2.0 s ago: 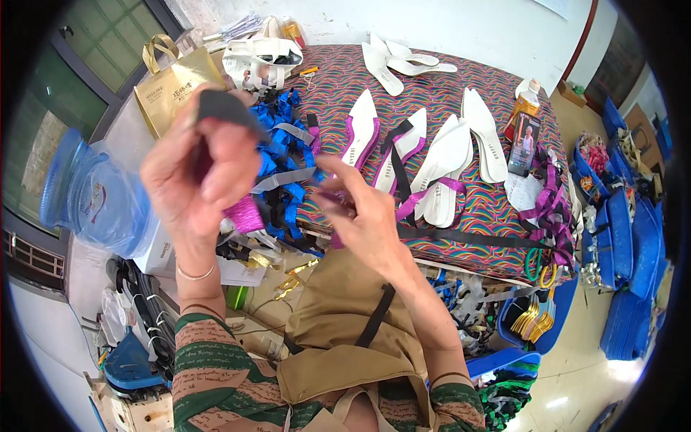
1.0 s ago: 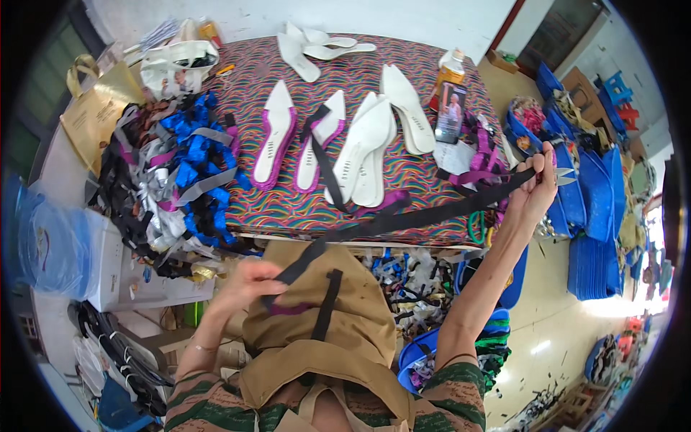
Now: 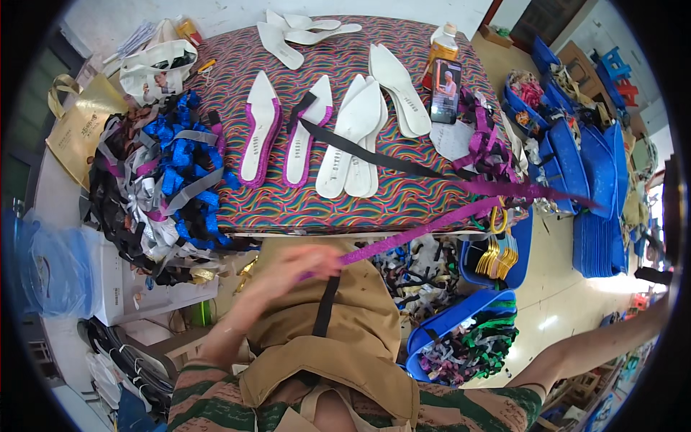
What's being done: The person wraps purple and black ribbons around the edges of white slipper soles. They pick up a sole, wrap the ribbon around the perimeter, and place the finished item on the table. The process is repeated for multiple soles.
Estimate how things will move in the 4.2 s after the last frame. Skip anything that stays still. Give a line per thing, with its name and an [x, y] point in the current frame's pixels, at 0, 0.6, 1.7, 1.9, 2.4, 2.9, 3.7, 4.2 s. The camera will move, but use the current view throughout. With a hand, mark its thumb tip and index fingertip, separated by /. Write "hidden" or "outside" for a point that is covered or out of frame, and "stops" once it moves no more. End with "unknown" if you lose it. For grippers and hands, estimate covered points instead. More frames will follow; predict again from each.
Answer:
purple and black ribbon: [475, 190] [438, 220] [358, 228] [371, 203] [382, 223] [381, 220] [390, 231] [441, 224]
small thread snips: hidden hidden [402, 263] [429, 238] [429, 224] [419, 220] [424, 224] [501, 242]
left hand: [318, 256]/[333, 253] [300, 105]/[321, 102] [356, 164]/[383, 177] [380, 197]/[396, 221] [386, 221]/[393, 235] [378, 221]/[381, 220] [388, 228]/[396, 222] [373, 176]/[353, 141]
right hand: [662, 252]/[662, 248] [566, 335]/[568, 336] [371, 265]/[369, 258] [398, 245]/[396, 236] [406, 222]/[407, 212] [416, 222]/[410, 220] [412, 232]/[398, 223] [461, 230]/[463, 220]

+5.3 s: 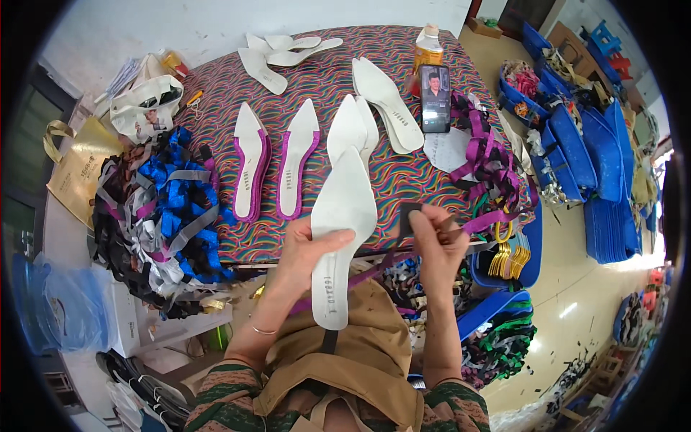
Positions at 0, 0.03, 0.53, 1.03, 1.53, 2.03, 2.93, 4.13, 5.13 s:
purple and black ribbon: [404, 229] [399, 230] [384, 242] [384, 240] [382, 239] [392, 227] [386, 245] [371, 268] [389, 263]
small thread snips: [448, 231] [442, 234] [416, 248] [422, 231] [389, 272] [401, 263] hidden [387, 288] hidden
white slipper sole: [339, 232] [339, 236] [341, 248] [350, 251] [357, 236] [370, 220] [366, 207] [321, 185] [295, 212]
left hand: [349, 235]/[349, 221] [352, 240]/[352, 226] [351, 241]/[352, 230] [361, 244]/[365, 235] [365, 230]/[368, 216] [371, 221]/[375, 200] [373, 231]/[380, 231] [348, 216]/[355, 204] [359, 250]/[363, 237]
right hand: [413, 216]/[409, 209] [410, 219]/[406, 211] [387, 234]/[386, 223] [383, 228]/[386, 227] [371, 257]/[368, 262] [381, 242]/[392, 262] [398, 258]/[392, 249] [373, 287]/[374, 262] [386, 272]/[384, 264]

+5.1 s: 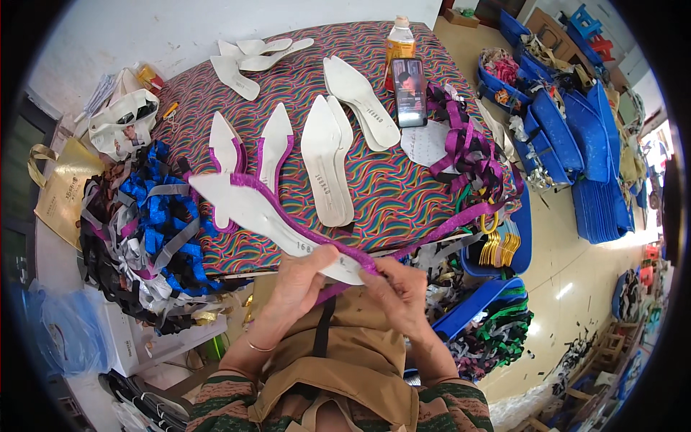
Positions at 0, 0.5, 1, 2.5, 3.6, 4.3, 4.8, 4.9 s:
purple and black ribbon: [369, 265] [365, 278] [391, 254] [393, 268] [400, 250] [377, 281] [428, 208] [434, 190]
small thread snips: hidden hidden [457, 238] [450, 250] [384, 271] hidden hidden hidden
white slipper sole: [270, 221] [279, 273] [267, 265] [331, 274] [321, 253] [287, 220] [246, 234] [270, 235]
left hand: [336, 255]/[340, 241] [339, 295]/[334, 272] [308, 278]/[310, 266] [347, 291]/[349, 286] [348, 251]/[365, 228] [302, 196]/[315, 204] [230, 195]/[239, 199] [254, 197]/[265, 200]
right hand: [366, 274]/[364, 266] [377, 290]/[372, 269] [418, 249]/[419, 247] [418, 260]/[421, 257] [350, 269]/[352, 265] [370, 289]/[369, 275] [562, 165]/[560, 176] [560, 124]/[561, 126]

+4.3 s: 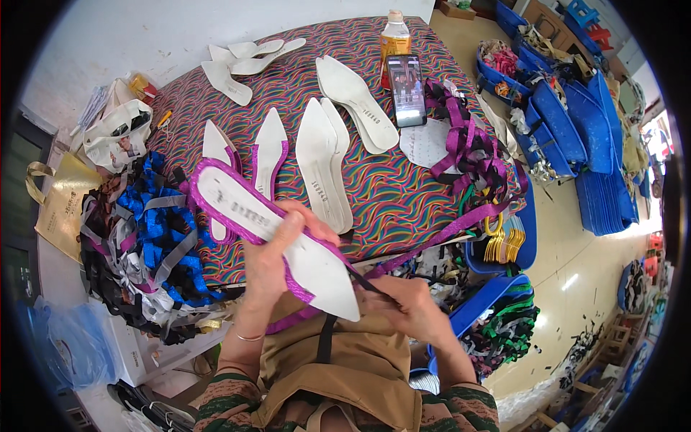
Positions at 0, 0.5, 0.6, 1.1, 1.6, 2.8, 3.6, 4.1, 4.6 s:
purple and black ribbon: [378, 292] [431, 211] [437, 190] [406, 181] [405, 183] [427, 169] stops
small thread snips: hidden hidden hidden [347, 249] [340, 245] hidden hidden [386, 211] [390, 226]
white slipper sole: [281, 235] [242, 248] [267, 248] [301, 241] [303, 257] [333, 294] [333, 290] stops
left hand: [295, 210]/[309, 218] [223, 209]/[233, 212] [248, 209]/[260, 212] [277, 202]/[287, 201] [285, 219]/[297, 218] [363, 307]/[366, 300] [362, 307]/[367, 309] [325, 253]/[360, 267] [335, 254]/[358, 255]
right hand: [372, 300]/[369, 286] [569, 164]/[567, 176] [567, 120]/[567, 121] [359, 255]/[349, 251] [349, 254]/[339, 246] [340, 228]/[353, 238] [367, 217]/[342, 219] [352, 207]/[355, 225] [362, 218]/[361, 231]

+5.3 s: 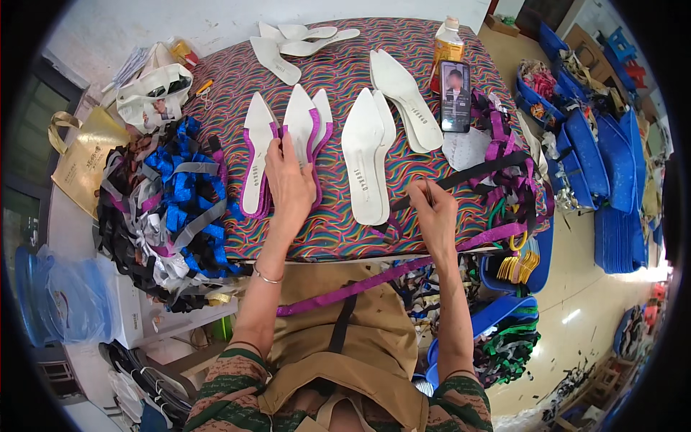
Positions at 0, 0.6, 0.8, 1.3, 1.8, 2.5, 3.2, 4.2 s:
purple and black ribbon: [464, 176] [464, 176] [464, 176] [464, 176] [464, 176] [488, 187] [445, 202] [473, 186]
small thread snips: [426, 194] hidden hidden hidden [437, 225] [519, 223] [424, 235] [412, 186]
white slipper sole: [364, 154] [365, 151] [393, 117] [214, 205] [301, 290] [332, 253] [342, 244] [338, 211]
left hand: [307, 161]/[288, 134] [368, 115]/[351, 113] [397, 115]/[378, 105] [144, 209]/[152, 188] [294, 264]/[297, 253] [331, 235]/[339, 226] [343, 232]/[352, 225] [352, 201]/[357, 193]
right hand: [413, 189]/[411, 189] [388, 113]/[394, 120] [387, 120]/[391, 116] [382, 122]/[388, 121] [431, 231]/[424, 213] [498, 215]/[499, 204] [400, 223]/[395, 211] [388, 191]/[395, 203]

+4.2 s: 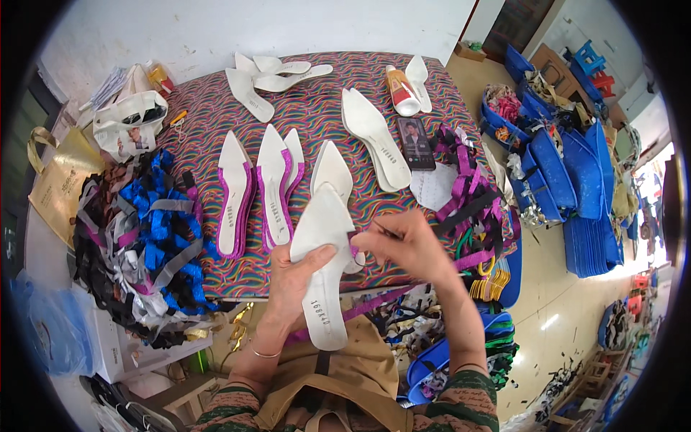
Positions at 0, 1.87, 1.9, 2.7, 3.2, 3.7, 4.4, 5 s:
purple and black ribbon: [443, 227] [385, 257] [381, 262] [390, 253] [393, 275] [386, 278] [367, 261] [372, 307]
small thread snips: [387, 231] hidden hidden hidden [433, 298] [435, 298] [388, 316] [388, 355]
white slipper sole: [322, 262] [331, 266] [333, 269] [365, 270] [378, 272] [381, 282] [309, 223] [274, 240]
left hand: [331, 247]/[335, 239] [337, 251]/[342, 244] [341, 255]/[345, 247] [370, 283]/[379, 263] [383, 291]/[399, 294] [394, 316]/[400, 296] [352, 255]/[345, 219] [290, 243]/[305, 211]
right hand: [364, 237]/[370, 248] [361, 284]/[355, 264] [362, 292]/[355, 268] [382, 289]/[387, 290] [408, 297]/[406, 287] [402, 288]/[404, 285] [375, 311]/[382, 262] [378, 337]/[375, 318]

